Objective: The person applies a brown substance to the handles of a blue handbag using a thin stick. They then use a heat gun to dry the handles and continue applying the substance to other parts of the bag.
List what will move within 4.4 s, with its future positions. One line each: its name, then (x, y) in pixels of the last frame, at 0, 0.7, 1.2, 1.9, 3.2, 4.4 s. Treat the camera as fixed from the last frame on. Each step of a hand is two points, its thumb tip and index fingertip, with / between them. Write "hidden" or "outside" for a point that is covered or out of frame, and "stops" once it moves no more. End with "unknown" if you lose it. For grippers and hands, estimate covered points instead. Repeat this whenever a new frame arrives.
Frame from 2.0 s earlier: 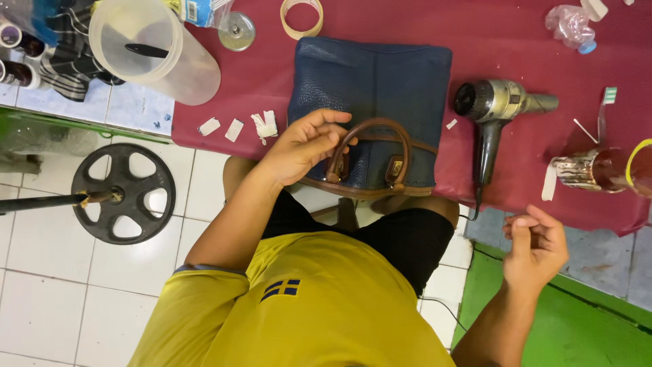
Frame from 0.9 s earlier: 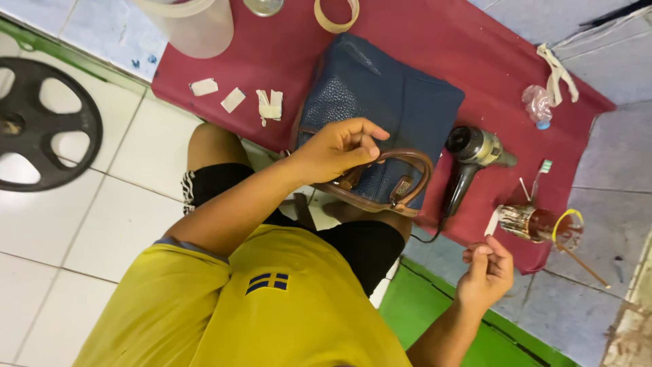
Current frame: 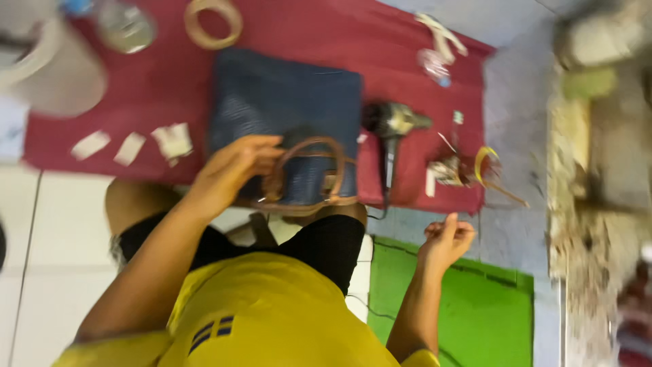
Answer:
thin wooden paintbrush: (503, 192) (528, 180) (514, 206) (501, 206) (505, 210) (435, 242)
left hand: (252, 155)/(277, 145) (215, 148)/(247, 139) (196, 140)/(235, 132) (197, 145)/(235, 136) (199, 149)/(239, 138) (235, 141)/(287, 138)
right hand: (458, 222)/(458, 227) (519, 182)/(502, 187) (505, 210)/(501, 205) (489, 209)/(485, 205) (499, 213)/(490, 214) (475, 280)/(471, 277)

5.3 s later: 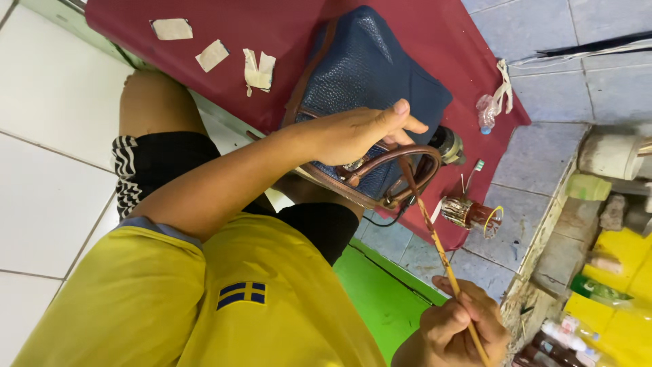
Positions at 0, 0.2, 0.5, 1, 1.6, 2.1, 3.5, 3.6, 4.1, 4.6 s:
thin wooden paintbrush: (445, 262) (451, 259) (430, 261) (445, 263) (436, 263) (404, 271) (398, 274) (398, 272) (425, 275) (388, 247)
left hand: (405, 113)/(425, 144) (405, 111)/(423, 156) (405, 112)/(424, 156) (405, 113)/(424, 158) (404, 113)/(428, 140) (405, 114)/(429, 139) (404, 112)/(430, 138) (403, 113)/(430, 136) (400, 114)/(424, 140) (415, 143)/(428, 142)
right hand: (463, 311)/(467, 301) (469, 313)/(474, 304) (447, 312)/(445, 300) (455, 311)/(449, 299) (446, 308)/(448, 301) (408, 318)/(412, 306) (407, 320)/(412, 311) (402, 312)/(405, 303) (447, 315)/(449, 309) (401, 276)/(401, 266)

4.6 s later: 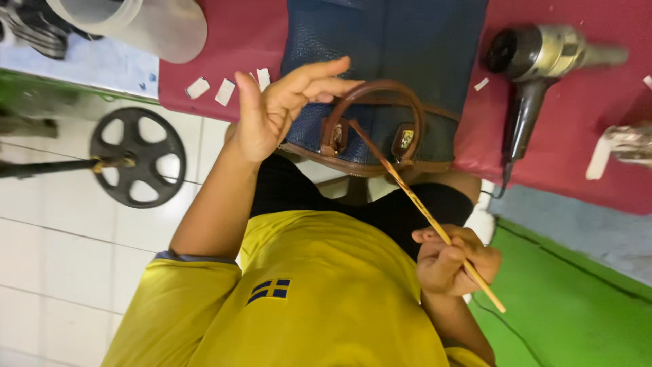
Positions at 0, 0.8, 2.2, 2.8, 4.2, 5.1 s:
thin wooden paintbrush: (427, 215) (402, 208) (410, 234) (409, 242) (383, 211) (371, 215)
left hand: (240, 87)/(347, 71) (238, 96)/(346, 74) (221, 100)/(325, 130) (217, 99)/(318, 138) (223, 101)/(316, 142) (221, 98)/(335, 77)
right hand: (452, 251)/(454, 238) (419, 244)/(425, 231) (423, 262)/(420, 248) (422, 267)/(417, 255) (394, 238)/(386, 231) (387, 252)/(375, 237)

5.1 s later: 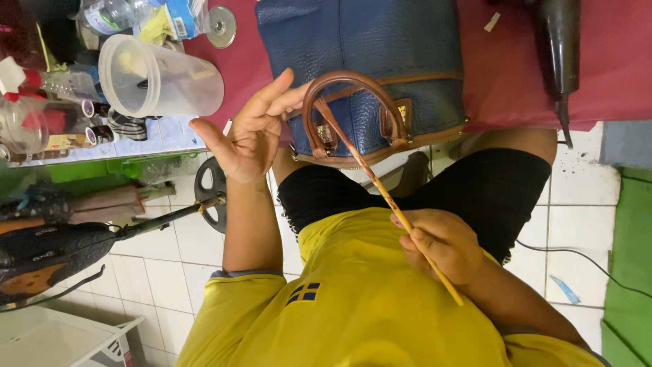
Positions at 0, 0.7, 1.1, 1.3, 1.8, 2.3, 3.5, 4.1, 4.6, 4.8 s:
thin wooden paintbrush: (390, 201) (402, 190) (392, 192) (394, 192) (375, 201) (396, 189) (530, 245) (470, 197) (473, 174) (435, 197)
left hand: (195, 137)/(289, 84) (194, 137)/(288, 83) (197, 138)/(291, 86) (196, 140)/(290, 87) (197, 140)/(289, 86) (197, 138)/(290, 85) (187, 134)/(289, 83) (195, 141)/(286, 78) (197, 134)/(289, 72) (198, 132)/(286, 70)
right hand: (414, 236)/(400, 222) (425, 232)/(410, 215) (416, 235)/(403, 217) (418, 236)/(402, 219) (395, 238)/(384, 223) (418, 231)/(403, 214) (545, 302)/(555, 280) (475, 276)/(480, 236) (478, 257)/(493, 248) (428, 245)/(449, 234)

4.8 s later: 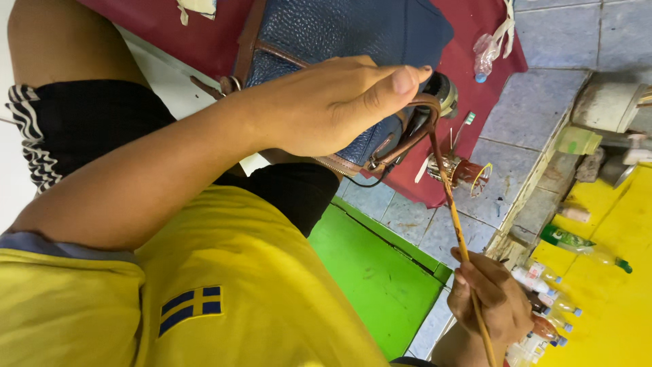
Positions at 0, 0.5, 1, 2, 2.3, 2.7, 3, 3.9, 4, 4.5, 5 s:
thin wooden paintbrush: (463, 249) (468, 238) (454, 244) (451, 247) (448, 247) (446, 242) (437, 250) (437, 256) stops
right hand: (460, 281)/(464, 273) (465, 281)/(472, 280) (448, 281)/(455, 276) (446, 282)/(453, 283) (443, 279)/(447, 279) (438, 278)/(448, 280) (430, 273)/(437, 273) (434, 277)/(436, 279) (435, 281)/(435, 280) (435, 279)/(439, 287) (436, 277)/(439, 280)

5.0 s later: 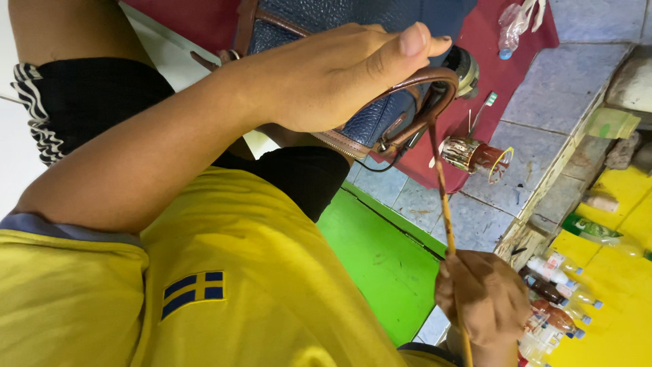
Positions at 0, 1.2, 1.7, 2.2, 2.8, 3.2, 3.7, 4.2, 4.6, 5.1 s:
thin wooden paintbrush: (451, 248) (449, 255) (453, 255) (452, 250) (432, 248) (458, 252) (456, 253) (447, 250) (458, 248) (447, 252)
left hand: (417, 43)/(445, 51) (412, 46)/(443, 54) (414, 46)/(446, 54) (420, 44)/(447, 52) (423, 43)/(451, 52) (390, 35)/(388, 93) (367, 28)/(369, 96) (374, 27)/(390, 101) (378, 23)/(445, 54) (375, 22)/(441, 53)
right hand: (446, 267)/(450, 270) (450, 283)/(448, 263) (455, 282)/(456, 271) (449, 277)/(457, 276) (425, 278)/(431, 278) (463, 302)/(459, 284) (474, 298)/(451, 278) (455, 283)/(447, 272) (453, 287)/(456, 271) (449, 291)/(451, 296)

